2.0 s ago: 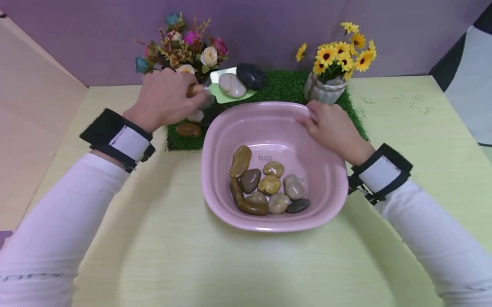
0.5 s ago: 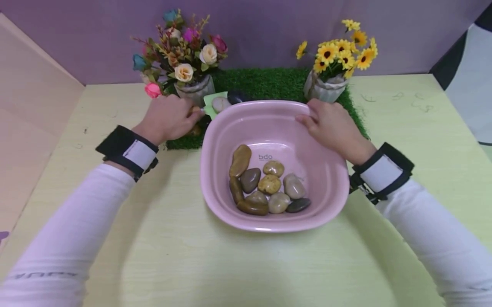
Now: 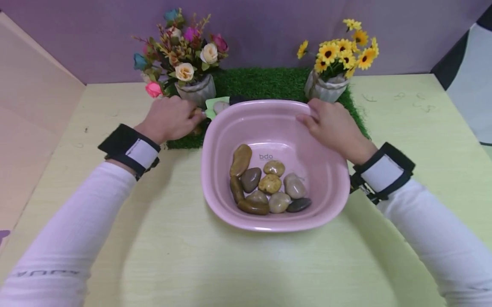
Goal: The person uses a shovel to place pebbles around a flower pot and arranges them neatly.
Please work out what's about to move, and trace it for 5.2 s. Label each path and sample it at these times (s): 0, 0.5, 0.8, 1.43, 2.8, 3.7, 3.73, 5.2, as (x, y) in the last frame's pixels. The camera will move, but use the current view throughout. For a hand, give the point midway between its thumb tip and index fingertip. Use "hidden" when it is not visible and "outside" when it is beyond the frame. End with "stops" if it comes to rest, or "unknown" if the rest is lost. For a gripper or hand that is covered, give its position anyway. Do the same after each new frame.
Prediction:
small green shovel with wooden handle: (214, 107) (215, 107) (215, 107) (217, 105) (223, 100) (242, 79) (245, 79) (262, 139)
pale pinkish-white pebble: (221, 107) (220, 107) (221, 107) (224, 104) (250, 99) hidden hidden hidden
left hand: (198, 119) (199, 119) (198, 118) (200, 117) (200, 108) (209, 84) (211, 85) (250, 125)

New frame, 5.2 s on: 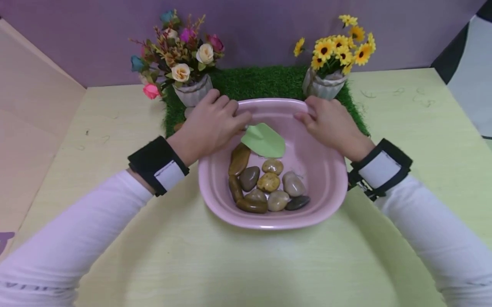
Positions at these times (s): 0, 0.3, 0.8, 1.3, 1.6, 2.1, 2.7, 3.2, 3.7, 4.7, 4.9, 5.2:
small green shovel with wooden handle: (259, 137) (262, 136) (264, 140) (261, 147) (258, 154) (258, 161) (258, 161) (258, 170) (260, 173) (277, 160) (277, 148) (275, 149)
tan oval pebble: (272, 166) (272, 166) (272, 166) (276, 167) (276, 168) (277, 173) (277, 175) (276, 181) (278, 183) (294, 158) (290, 147) (288, 148)
yellow speckled pebble: (268, 182) (268, 182) (268, 182) (268, 182) (269, 182) (270, 184) (269, 182) (277, 200) (280, 202) (308, 175) (310, 156) (309, 157)
left hand: (247, 124) (247, 123) (248, 128) (244, 137) (244, 144) (248, 149) (247, 148) (247, 154) (250, 160) (258, 150) (256, 146) (255, 145)

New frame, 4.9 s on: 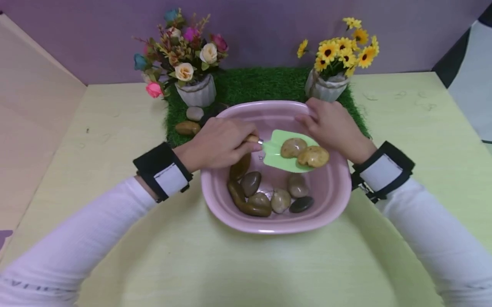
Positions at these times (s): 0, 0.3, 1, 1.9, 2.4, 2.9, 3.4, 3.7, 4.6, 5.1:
small green shovel with wooden handle: (280, 149) (279, 150) (273, 134) (254, 89) (248, 87) (241, 81) (243, 88) (239, 85) (239, 88) (242, 93)
tan oval pebble: (293, 148) (291, 149) (284, 133) (256, 94) (249, 89) (243, 83) (244, 90) (241, 88) (241, 92) (244, 98)
yellow speckled pebble: (313, 157) (312, 158) (305, 137) (279, 89) (271, 82) (262, 76) (263, 83) (258, 81) (257, 86) (261, 94)
left hand: (259, 146) (258, 145) (252, 132) (230, 95) (223, 95) (216, 92) (221, 96) (219, 95) (219, 98) (222, 103)

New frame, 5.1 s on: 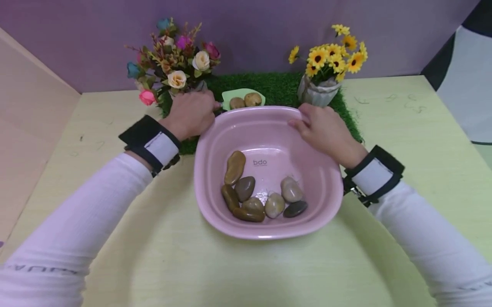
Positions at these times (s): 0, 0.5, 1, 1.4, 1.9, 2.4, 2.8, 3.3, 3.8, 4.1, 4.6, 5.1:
small green shovel with wooden handle: (234, 98) (234, 100) (234, 100) (236, 101) (236, 100) (237, 100) (238, 99) (240, 101) (247, 96) (253, 92) (246, 92) (248, 101)
left hand: (216, 108) (215, 113) (217, 113) (219, 110) (221, 108) (221, 109) (221, 106) (220, 106) (222, 99) (228, 96) (219, 88) (217, 81)

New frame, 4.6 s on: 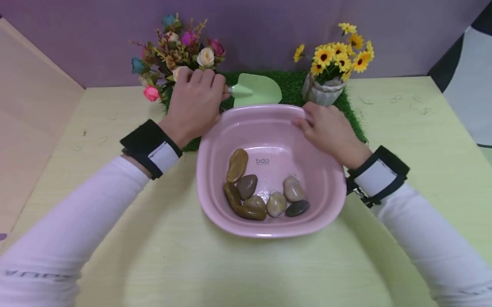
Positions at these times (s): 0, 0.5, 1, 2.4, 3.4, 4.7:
small green shovel with wooden handle: (251, 90) (253, 99) (242, 125) (240, 149) (249, 160) (252, 155)
broad oblong golden-brown pebble: (238, 165) (238, 165) (238, 165) (245, 172) stops
left hand: (223, 86) (222, 78) (216, 111) (227, 135) (242, 144) (246, 137)

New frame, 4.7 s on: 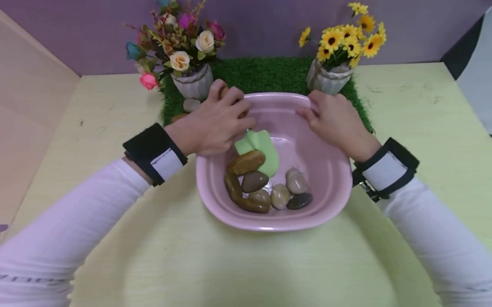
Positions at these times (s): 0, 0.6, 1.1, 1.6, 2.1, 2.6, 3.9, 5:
small green shovel with wooden handle: (254, 147) (253, 144) (240, 141) (243, 148) (252, 156) (253, 156) (266, 171) (273, 159)
broad oblong golden-brown pebble: (248, 162) (249, 165) (247, 166) (247, 164) (257, 172) (259, 172) (274, 186) (285, 170)
gray-brown teardrop pebble: (254, 182) (254, 182) (254, 182) (256, 182) (263, 183) (264, 183) (288, 200) (307, 178)
left hand: (248, 128) (248, 122) (240, 123) (239, 138) (249, 146) (250, 145) (262, 162) (263, 153)

